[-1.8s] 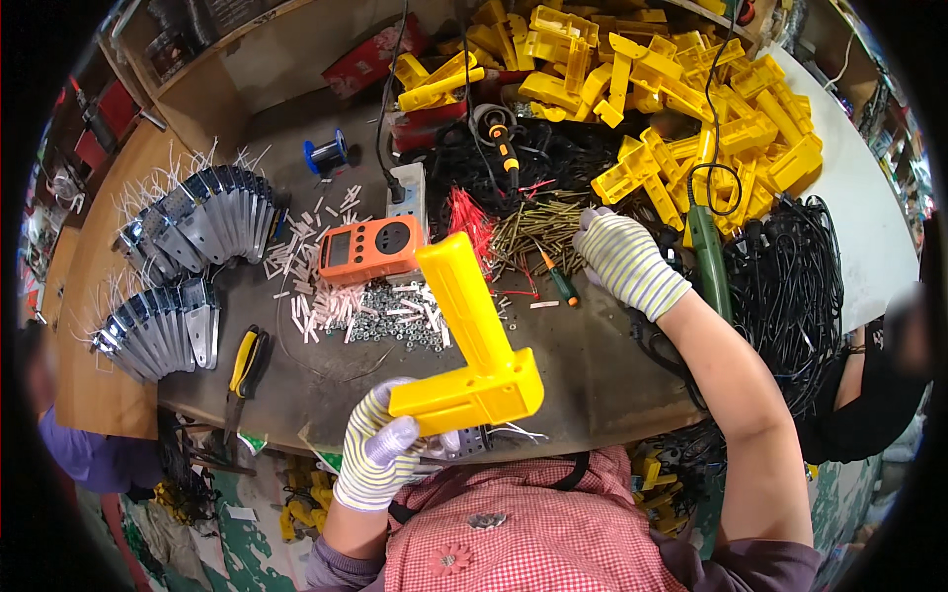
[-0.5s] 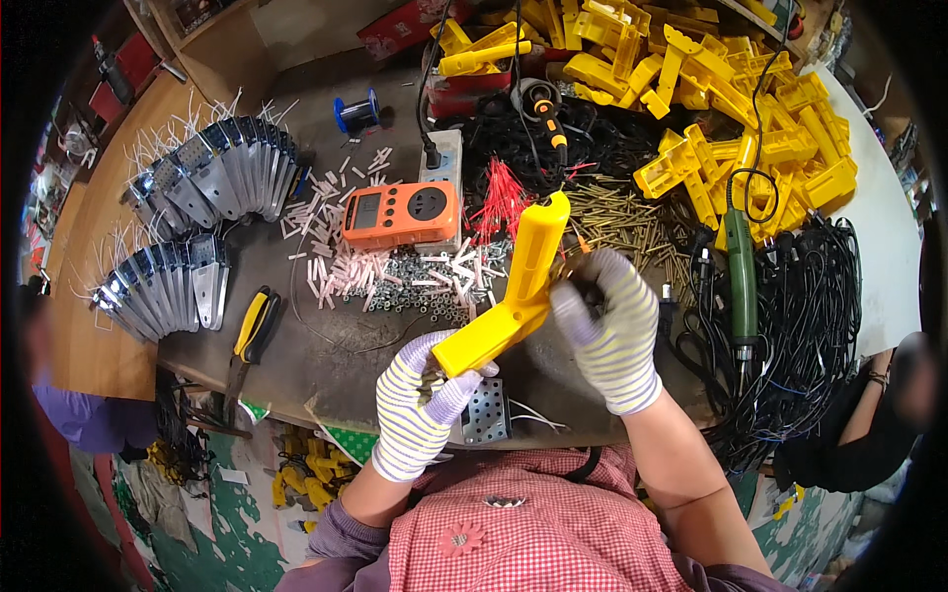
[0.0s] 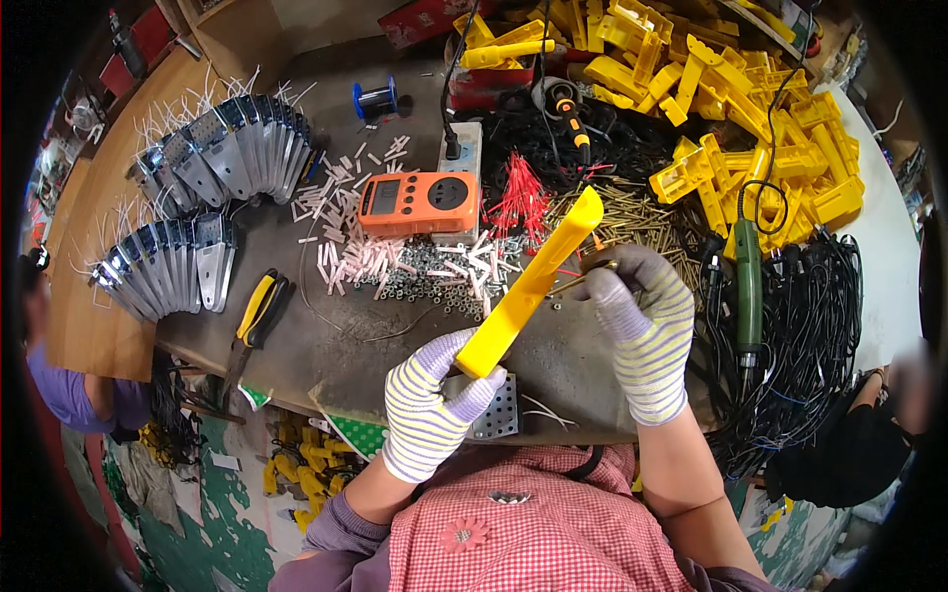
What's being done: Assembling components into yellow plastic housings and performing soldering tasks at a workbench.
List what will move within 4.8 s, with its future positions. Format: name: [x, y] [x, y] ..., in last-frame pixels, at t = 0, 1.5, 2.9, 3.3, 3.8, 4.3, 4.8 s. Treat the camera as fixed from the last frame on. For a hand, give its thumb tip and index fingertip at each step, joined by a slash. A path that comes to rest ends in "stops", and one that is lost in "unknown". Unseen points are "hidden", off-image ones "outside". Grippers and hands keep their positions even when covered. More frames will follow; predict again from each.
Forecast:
yellow L-shaped plastic housing: [526, 293] [570, 403] [549, 390] stops
perforated metal heating plate: [490, 410] [492, 413] [493, 402] [491, 405] [469, 407] [469, 407] [485, 403]
green electric screwdriver: [748, 289] [748, 289] [787, 294] [703, 357] [695, 362] stops
long brass screw: [569, 283] [528, 394] hidden hidden hidden hidden hidden
left hand: [491, 370]/[481, 336] [514, 449]/[530, 349] [512, 443]/[538, 329] [508, 441]/[542, 331] [470, 358]/[468, 315] [454, 335]/[452, 325] [497, 401]/[488, 388]
right hand: [582, 279]/[584, 271] [612, 420]/[602, 398] [784, 304]/[784, 272] [774, 336]/[740, 314] [772, 346]/[741, 315] [772, 344]/[740, 312] [774, 350]/[745, 333]

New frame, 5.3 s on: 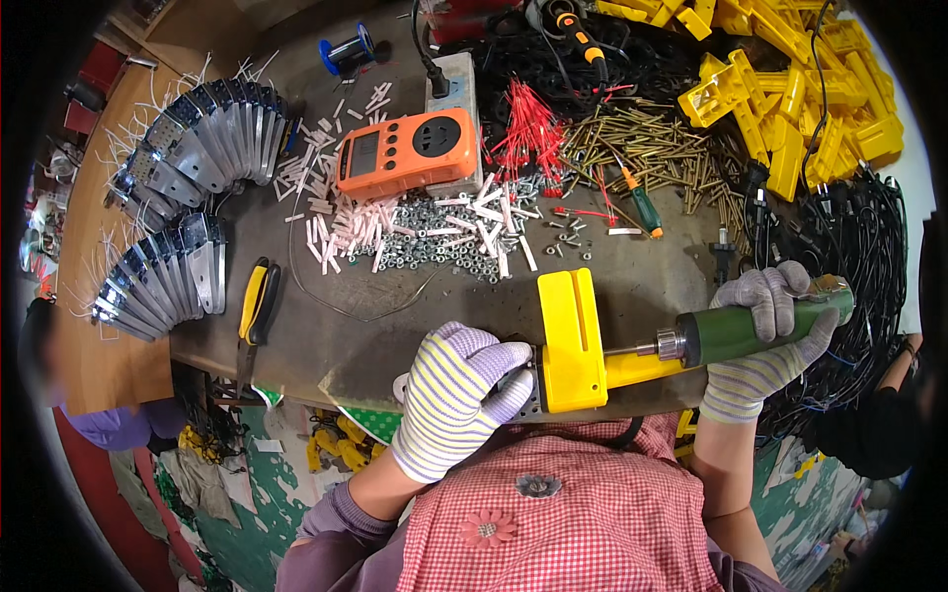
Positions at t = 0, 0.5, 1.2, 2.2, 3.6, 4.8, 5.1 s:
perforated metal heating plate: [512, 382] [523, 393] [504, 386] [504, 386] [492, 362] [502, 364] [501, 366]
green electric screwdriver: [747, 329] [748, 326] [779, 333] [737, 369] [734, 368] [782, 176] [782, 176]
left hand: [523, 377]/[522, 353] [521, 372]/[524, 352] [501, 333]/[492, 315] [515, 403]/[505, 403] [514, 407]/[518, 400] [507, 412]/[502, 397] [495, 409]/[502, 395]
right hand: [838, 310]/[808, 286] [841, 308]/[807, 284] [857, 334]/[835, 286] [825, 353]/[795, 330] [819, 360]/[794, 330] [768, 295]/[780, 284] [750, 331]/[766, 319]

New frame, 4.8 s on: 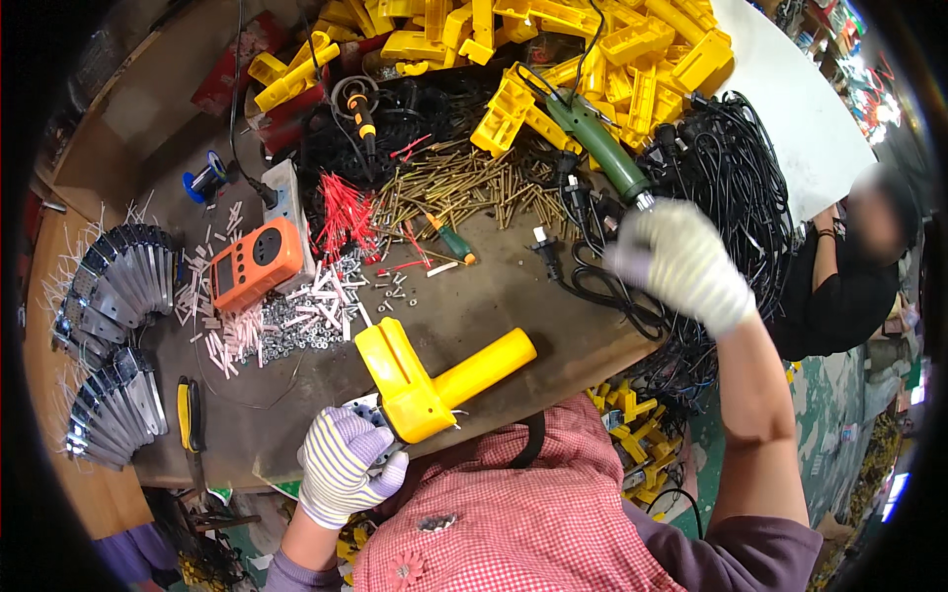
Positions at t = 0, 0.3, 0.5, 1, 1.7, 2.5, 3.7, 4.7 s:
yellow L-shaped plastic housing: [419, 394] [419, 394] [412, 395] [429, 432] [384, 421] stops
perforated metal heating plate: [364, 413] [361, 414] [350, 435] [366, 460] [275, 434] stops
black power cord: [595, 290] [590, 288] [640, 277] [606, 277] [529, 260] [530, 257] [518, 284] [496, 288]
left hand: [403, 454]/[390, 442] [391, 454]/[386, 440] [361, 463]/[332, 428] [390, 470]/[371, 428] [360, 358]/[353, 342] [330, 264]/[324, 245] [387, 399]/[366, 387] [402, 412]/[390, 403]
right hand: [619, 264]/[631, 249] [621, 304]/[632, 286] [672, 269]/[675, 253] [636, 276]/[635, 259] [554, 143]/[547, 135] [407, 356]/[400, 345] [407, 382]/[405, 373] [429, 401]/[386, 365]

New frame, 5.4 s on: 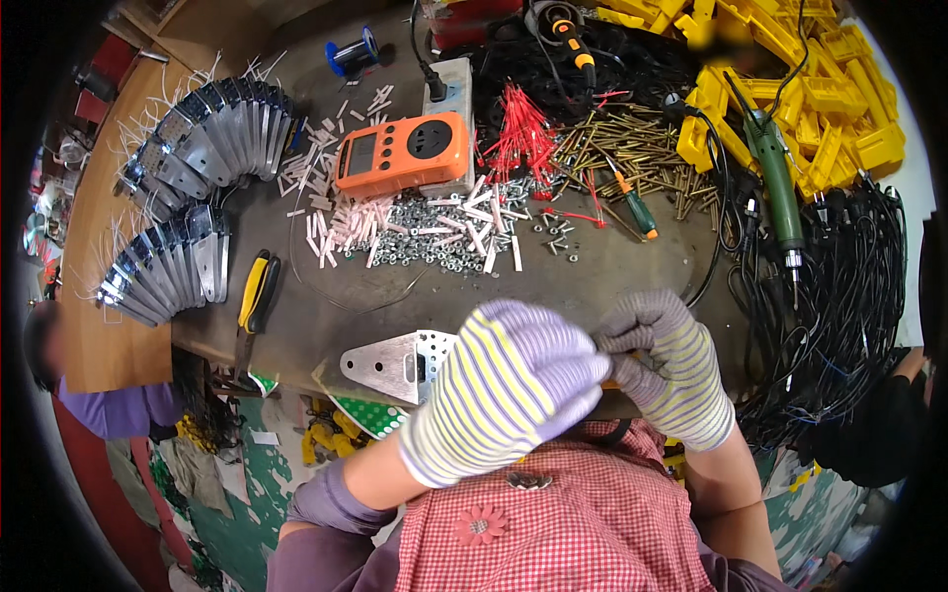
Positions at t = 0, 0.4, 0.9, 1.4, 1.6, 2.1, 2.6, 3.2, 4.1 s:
black power cord: [705, 281] [720, 296] [706, 294] [703, 291] [704, 290] [709, 294] [716, 298] [708, 294] [729, 283]
small white insulating sleeve: hidden [564, 388] [570, 411] [576, 425] [579, 423] [572, 415] [558, 401] [542, 385] hidden
small white insulating sleeve: hidden hidden [573, 341] [566, 358] [559, 355] [576, 370] [591, 383] hidden hidden
left hand: [575, 386]/[588, 356] [512, 260]/[510, 250] [541, 364]/[553, 339] [546, 367]/[554, 343] [546, 366]/[554, 341] [549, 374]/[560, 346] [569, 388]/[575, 366] [531, 334]/[513, 316] [482, 415]/[471, 409]
right hand: [606, 357]/[610, 338] [603, 366]/[604, 349] [579, 364]/[588, 350] [583, 378]/[590, 355] [585, 377]/[593, 354] [584, 375]/[590, 355] [608, 385]/[618, 344] [568, 368]/[569, 348] [605, 315]/[605, 308]

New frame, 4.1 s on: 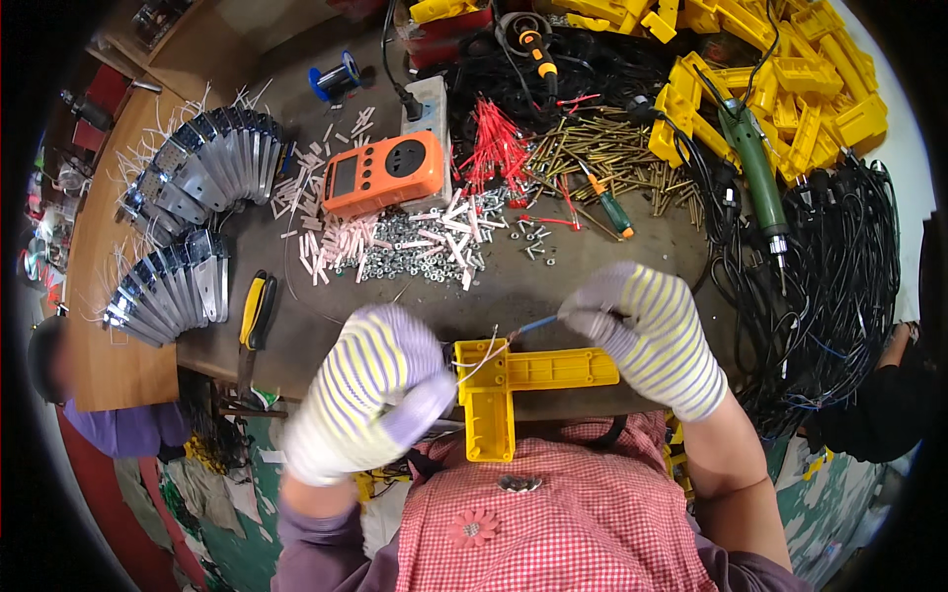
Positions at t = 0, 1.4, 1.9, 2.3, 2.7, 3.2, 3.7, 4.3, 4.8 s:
black power cord: [704, 274] [682, 251] [668, 265] [665, 272] [660, 268] [650, 293] [654, 290] [654, 294] [646, 294]
red indicator wire: hidden [495, 329] [450, 371] [519, 367] [516, 367] [514, 368] [518, 373] [511, 383] [510, 396]
small white insulating sleeve: hidden [625, 302] [616, 319] [609, 331] [603, 327] hidden hidden hidden hidden
left hand: [462, 414]/[452, 409] [474, 348]/[465, 312] [462, 370]/[446, 368] [493, 381]/[483, 372] [511, 378]/[499, 364] [498, 380]/[483, 367] [500, 389]/[487, 379] [491, 385]/[480, 380] [487, 393]/[482, 382]
right hand: [580, 314]/[581, 308] [538, 328]/[543, 319] [529, 345]/[511, 327] [537, 370]/[537, 352] [534, 359]/[533, 352] [534, 383]/[533, 360] [538, 367]/[540, 353] [522, 386]/[528, 370] [511, 397]/[514, 371]

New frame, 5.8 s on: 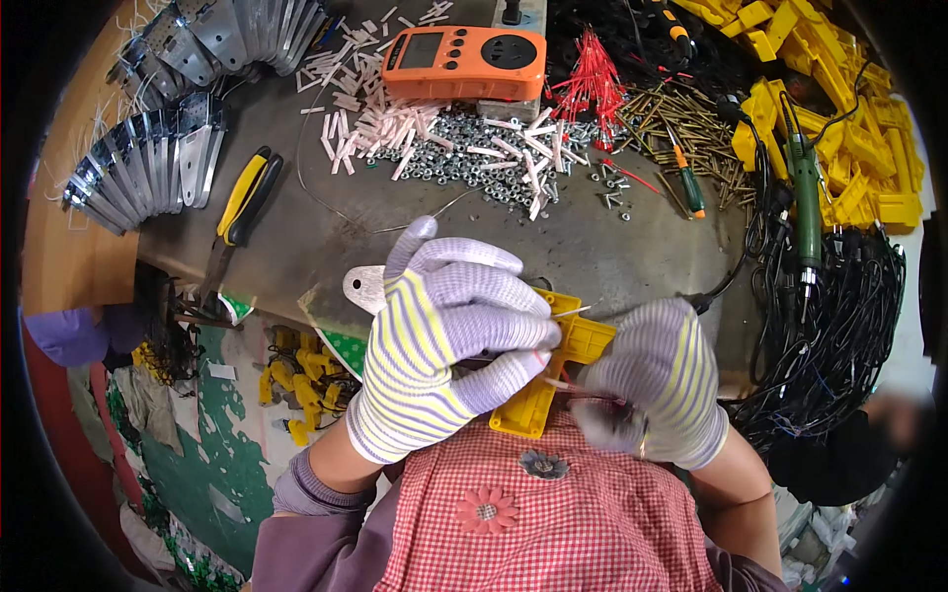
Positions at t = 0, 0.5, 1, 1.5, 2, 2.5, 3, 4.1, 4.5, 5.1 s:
black and orange soldering iron: [674, 25] [674, 25] [674, 25] [674, 25] [674, 25] [674, 25] [674, 25] [731, 26] [746, 201] [696, 218]
thin solder wire: [355, 225] [355, 225] [355, 225] [355, 225] [355, 225] [355, 225] [355, 225] [371, 229] [375, 224] hidden
red indicator wire: [560, 383] [582, 309] [574, 315] [569, 390] [565, 384] hidden hidden [555, 348] stops
small white insulating sleeve: hidden [629, 388] [629, 388] [624, 392] hidden hidden hidden [625, 369] stops
small white insulating sleeve: hidden [650, 403] [650, 403] [650, 420] hidden hidden hidden [632, 339] stops
left hand: [532, 356]/[539, 338] [552, 325]/[554, 308] [567, 329]/[565, 298] [559, 326]/[565, 311] [551, 331]/[558, 311] [558, 335]/[562, 323] [556, 348]/[554, 329] [501, 324]/[515, 304] [512, 325]/[526, 298] [520, 328]/[535, 302]
right hand: [581, 409]/[594, 378] [616, 311]/[610, 291] [599, 307]/[597, 304] [639, 407]/[636, 389] [594, 341]/[606, 321] [593, 364]/[605, 352] [590, 340]/[599, 340] [730, 38]/[748, 2] [811, 123]/[769, 110] [753, 125]/[723, 127]

